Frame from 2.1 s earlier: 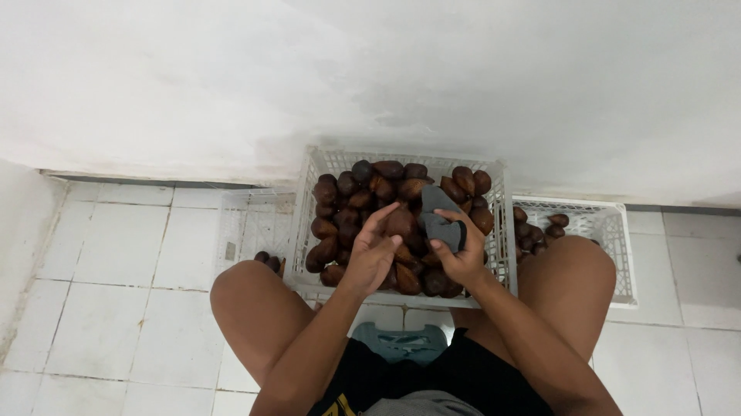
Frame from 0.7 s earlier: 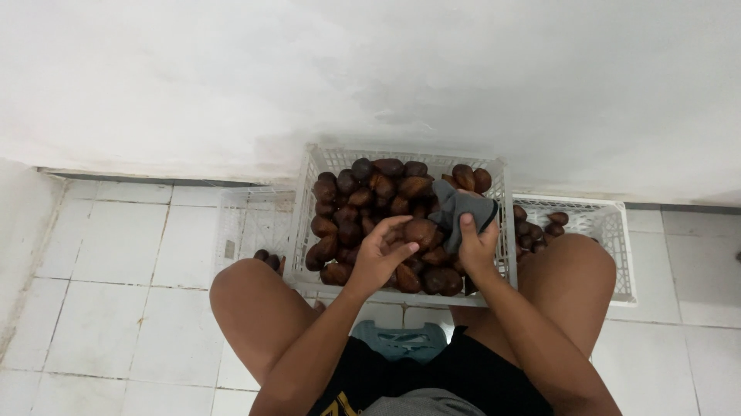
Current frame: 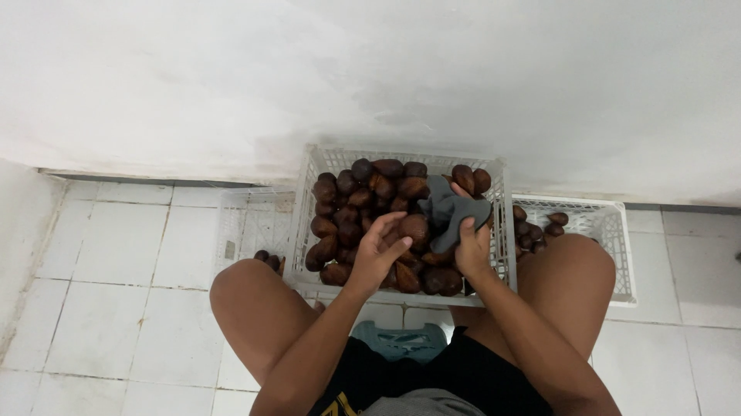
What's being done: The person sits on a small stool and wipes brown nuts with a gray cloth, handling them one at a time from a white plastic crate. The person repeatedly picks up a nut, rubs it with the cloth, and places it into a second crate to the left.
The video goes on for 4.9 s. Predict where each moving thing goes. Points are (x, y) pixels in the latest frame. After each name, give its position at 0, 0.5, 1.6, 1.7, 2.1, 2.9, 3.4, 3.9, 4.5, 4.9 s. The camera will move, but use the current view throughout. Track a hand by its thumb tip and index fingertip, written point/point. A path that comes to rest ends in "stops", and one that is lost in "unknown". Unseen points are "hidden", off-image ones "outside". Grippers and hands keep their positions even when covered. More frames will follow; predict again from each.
gray cloth: (454, 214) (453, 205) (424, 224) (437, 219) (447, 216) (395, 254) (290, 270) (269, 303) (282, 293) (278, 300)
brown nut: (413, 229) (407, 225) (409, 237) (416, 238) (408, 226) (371, 255) (265, 277) hidden hidden hidden
left hand: (409, 238)/(405, 214) (406, 233)/(401, 211) (418, 244)/(407, 225) (422, 250)/(412, 227) (406, 233)/(395, 216) (385, 268)/(371, 246) (218, 285)/(231, 264) (205, 271)/(195, 250) (201, 264)/(189, 254) (202, 253)/(189, 239)
right hand: (472, 210)/(455, 191) (481, 192)/(455, 180) (419, 232)/(416, 212) (428, 218)/(428, 202) (440, 216)/(444, 193) (381, 286)/(383, 225) (265, 299)/(261, 239) (240, 316)/(271, 282) (262, 292)/(285, 277) (243, 281)/(270, 271)

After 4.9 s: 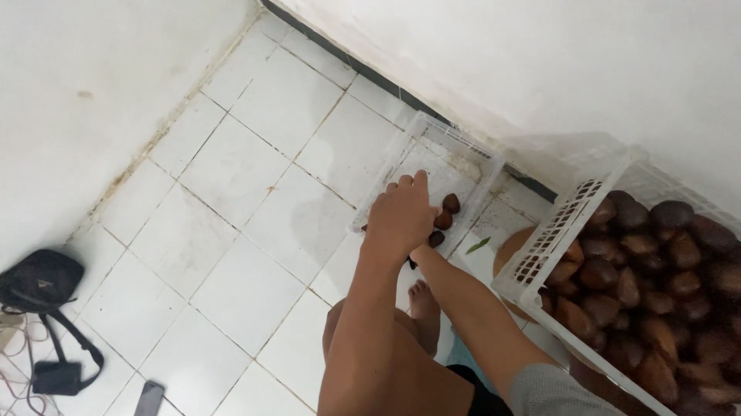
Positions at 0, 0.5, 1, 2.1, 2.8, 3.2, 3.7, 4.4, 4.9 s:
gray cloth: (412, 261) (411, 251) (469, 218) (711, 351) outside outside outside outside outside
brown nut: hidden hidden hidden hidden hidden hidden hidden (669, 352) (660, 339)
left hand: (436, 210)/(419, 180) (432, 211)/(413, 182) (483, 209)/(455, 198) (735, 365)/(688, 309) outside outside outside (681, 326)/(667, 312) (648, 343)/(661, 326)
right hand: (394, 224)/(414, 224) (390, 205)/(411, 212) (462, 217)/(465, 200) outside outside outside (740, 397)/outside outside outside

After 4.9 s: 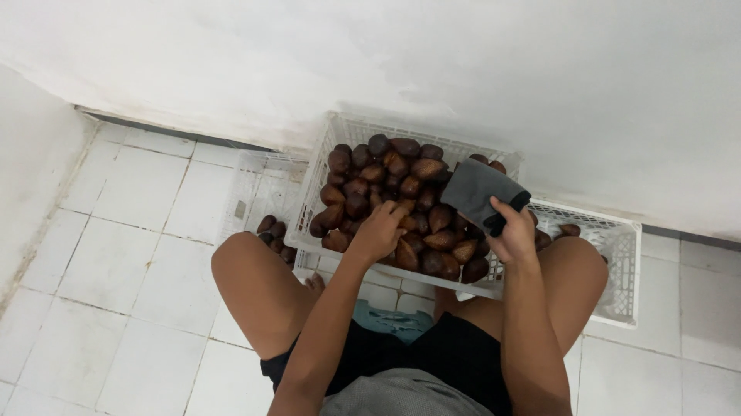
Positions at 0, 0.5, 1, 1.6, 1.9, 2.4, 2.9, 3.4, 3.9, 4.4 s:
gray cloth: (483, 196) (418, 207) (447, 204) (441, 206) (433, 208) (451, 206) (427, 212) (457, 207) (448, 213) (430, 210)
brown nut: (404, 222) (397, 212) (410, 211) (417, 214) (410, 211) (417, 213) (402, 208) (409, 208) (408, 209) (404, 212)
left hand: (402, 229)/(407, 214) (407, 203)/(409, 190) (408, 217)/(404, 196) (418, 223)/(413, 209) (415, 218)/(412, 201) (416, 220)/(412, 204) (410, 215)/(404, 196) (412, 218)/(406, 192) (412, 220)/(407, 192) (410, 219)/(401, 194)
right hand: (491, 195)/(498, 181) (417, 234)/(417, 190) (465, 181)/(461, 191) (459, 177)/(446, 188) (429, 222)/(428, 188) (472, 185)/(465, 189) (429, 216)/(416, 205) (482, 210)/(475, 193) (471, 215)/(467, 195) (436, 213)/(425, 220)

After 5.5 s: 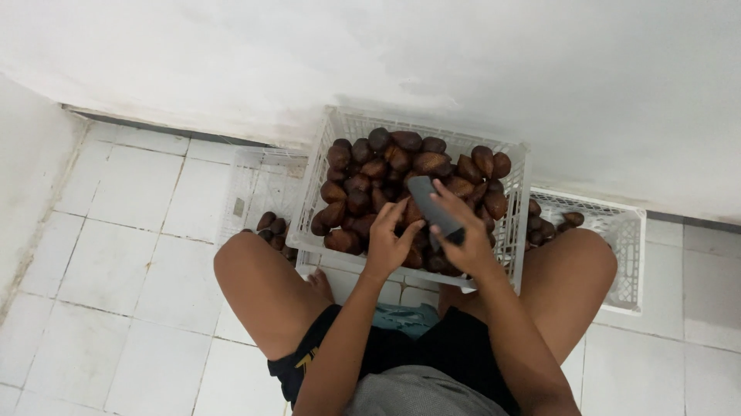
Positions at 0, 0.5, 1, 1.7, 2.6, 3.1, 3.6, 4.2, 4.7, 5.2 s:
gray cloth: (434, 209) (463, 203) (452, 208) (451, 216) (450, 210) (430, 215) (485, 198) (443, 212) (454, 209) (455, 207)
brown nut: (413, 214) (422, 216) (416, 215) (405, 208) (414, 211) (412, 220) (416, 216) (420, 226) (429, 225) (415, 211)
left hand: (422, 220)/(413, 195) (426, 225)/(421, 198) (424, 227)/(411, 200) (403, 214)/(395, 186) (417, 224)/(403, 200) (416, 230)/(412, 208) (417, 229)/(401, 209) (427, 234)/(425, 218) (433, 233)/(427, 214) (398, 209)/(411, 201)
right hand: (429, 223)/(429, 192) (478, 188)/(486, 187) (470, 207)/(466, 194) (462, 218)/(465, 198) (445, 226)/(451, 187) (424, 208)/(428, 203) (498, 185)/(490, 219) (427, 206)/(438, 213) (441, 199)/(455, 202) (441, 213)/(465, 190)

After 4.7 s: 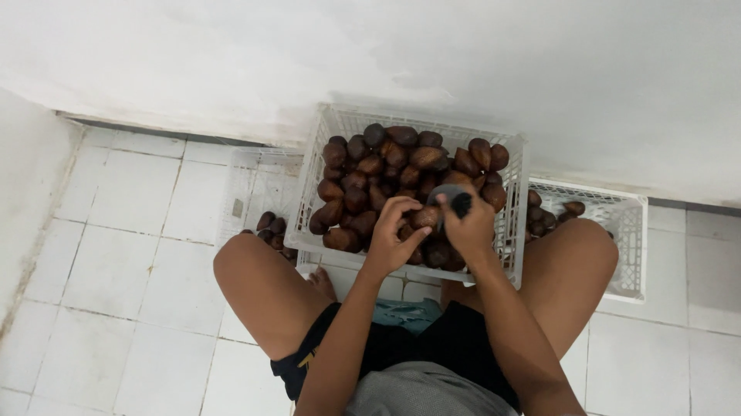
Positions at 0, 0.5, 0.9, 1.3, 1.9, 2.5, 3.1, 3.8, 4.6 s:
gray cloth: (449, 200) (450, 198) (426, 196) (477, 185) (465, 189) (463, 189) (463, 191) (462, 192) (440, 201)
brown nut: (425, 217) (410, 203) (408, 211) (406, 207) (402, 209) (402, 210) (404, 210) (406, 213) (415, 215)
left hand: (428, 225)/(422, 206) (393, 202)/(406, 193) (400, 206)/(410, 196) (395, 207)/(408, 190) (402, 211)/(407, 191) (407, 212)/(409, 194) (409, 214)/(409, 196) (412, 216)/(413, 199) (422, 221)/(419, 200)
right hand: (436, 190)/(450, 193) (436, 205)/(459, 181) (430, 216)/(427, 184) (480, 177)/(498, 179) (470, 184)/(475, 178) (466, 186)/(472, 179) (466, 183)/(473, 177) (464, 184)/(472, 179) (438, 209)/(444, 185)

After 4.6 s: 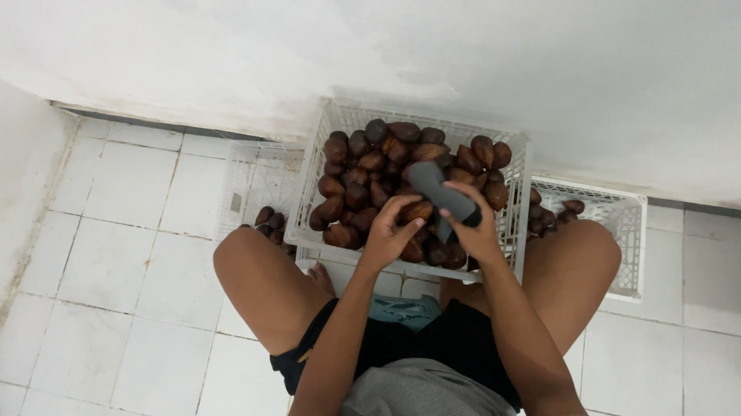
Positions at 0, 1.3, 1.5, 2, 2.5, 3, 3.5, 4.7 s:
gray cloth: (441, 198) (470, 189) (464, 191) (458, 191) (422, 203) (431, 203) (434, 213) (451, 194)
brown nut: (416, 211) (416, 209) (407, 206) (400, 204) (399, 211) (409, 216) (421, 218) (411, 203)
left hand: (423, 217)/(420, 197) (409, 208)/(413, 193) (395, 202)/(407, 190) (396, 198)/(401, 192) (406, 215)/(402, 207) (421, 219)/(418, 216) (427, 224)/(419, 216) (407, 211)/(401, 190)
right hand: (439, 206)/(445, 182) (469, 182)/(483, 171) (466, 186)/(480, 173) (456, 192)/(470, 175) (399, 234)/(407, 200) (428, 200)/(425, 205) (454, 183)/(437, 201) (452, 169)/(471, 162)

